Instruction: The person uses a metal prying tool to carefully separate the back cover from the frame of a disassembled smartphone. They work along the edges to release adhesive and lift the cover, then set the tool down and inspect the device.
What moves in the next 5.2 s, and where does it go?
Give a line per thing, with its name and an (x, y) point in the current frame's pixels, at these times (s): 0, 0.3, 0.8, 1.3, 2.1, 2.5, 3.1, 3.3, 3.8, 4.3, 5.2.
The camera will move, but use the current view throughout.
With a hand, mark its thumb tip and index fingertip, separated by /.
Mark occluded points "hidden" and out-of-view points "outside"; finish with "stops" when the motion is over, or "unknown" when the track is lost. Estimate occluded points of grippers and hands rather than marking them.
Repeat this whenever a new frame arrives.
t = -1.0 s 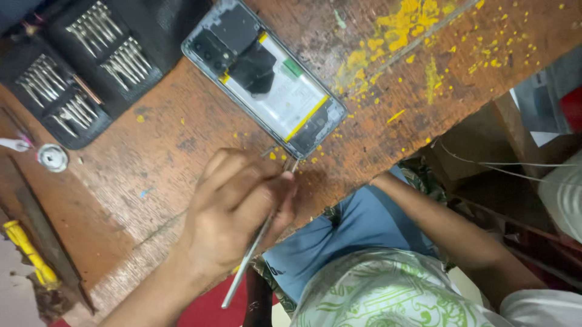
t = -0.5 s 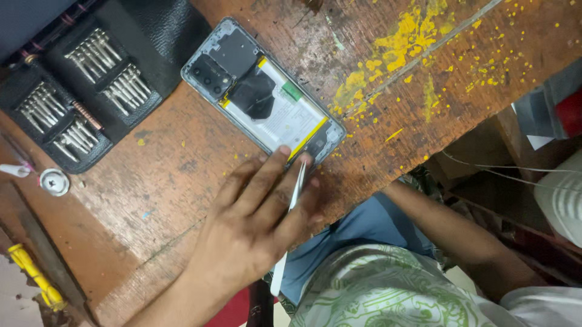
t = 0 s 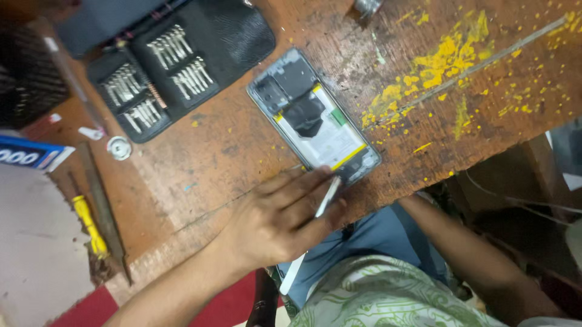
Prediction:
silver metal tweezers: (311, 234) (322, 189) (323, 207) (198, 197) (177, 162) stops
opened smartphone with white and yellow battery: (314, 120) (314, 120) (314, 120) (314, 120) (314, 120) (314, 120) (314, 120) (314, 120) (314, 120) (314, 120) (261, 115)
left hand: (329, 212)/(336, 201) (357, 212)/(355, 165) (343, 211)/(359, 194) (196, 213)/(184, 181) (159, 221)/(159, 217) (176, 223)/(176, 210) (144, 211)/(127, 205) (155, 217)/(130, 210) (191, 226)/(152, 215) (257, 255)/(212, 240) (288, 185)/(217, 146)
right hand: (361, 172)/(359, 155) (354, 167)/(358, 148) (350, 160)/(351, 143) (351, 163)/(359, 145) (494, 191)/(484, 162) (505, 187)/(500, 158) (503, 186)/(507, 158) (504, 187)/(509, 157) (488, 183)/(497, 154) (451, 184)/(478, 129) (308, 101)/(309, 50)

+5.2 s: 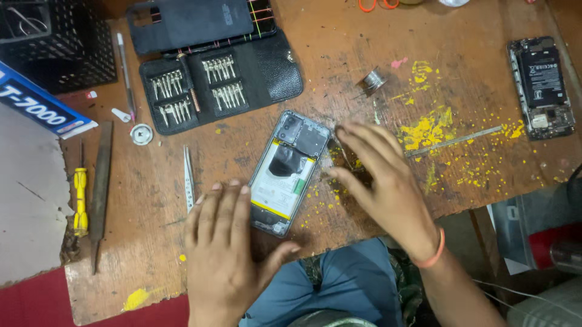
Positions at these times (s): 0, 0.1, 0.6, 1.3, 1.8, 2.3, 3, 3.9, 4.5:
left hand: (294, 244)/(240, 191) (292, 238)/(241, 187) (275, 235)/(234, 183) (270, 236)/(234, 183) (270, 234)/(232, 183) stops
right hand: (330, 172)/(341, 133) (321, 169)/(329, 128) (328, 160)/(328, 145) (328, 166)/(330, 150) (324, 170)/(327, 151) (326, 176)/(320, 162) (332, 179)/(323, 164) (336, 179)/(316, 164) (332, 175)/(327, 164)

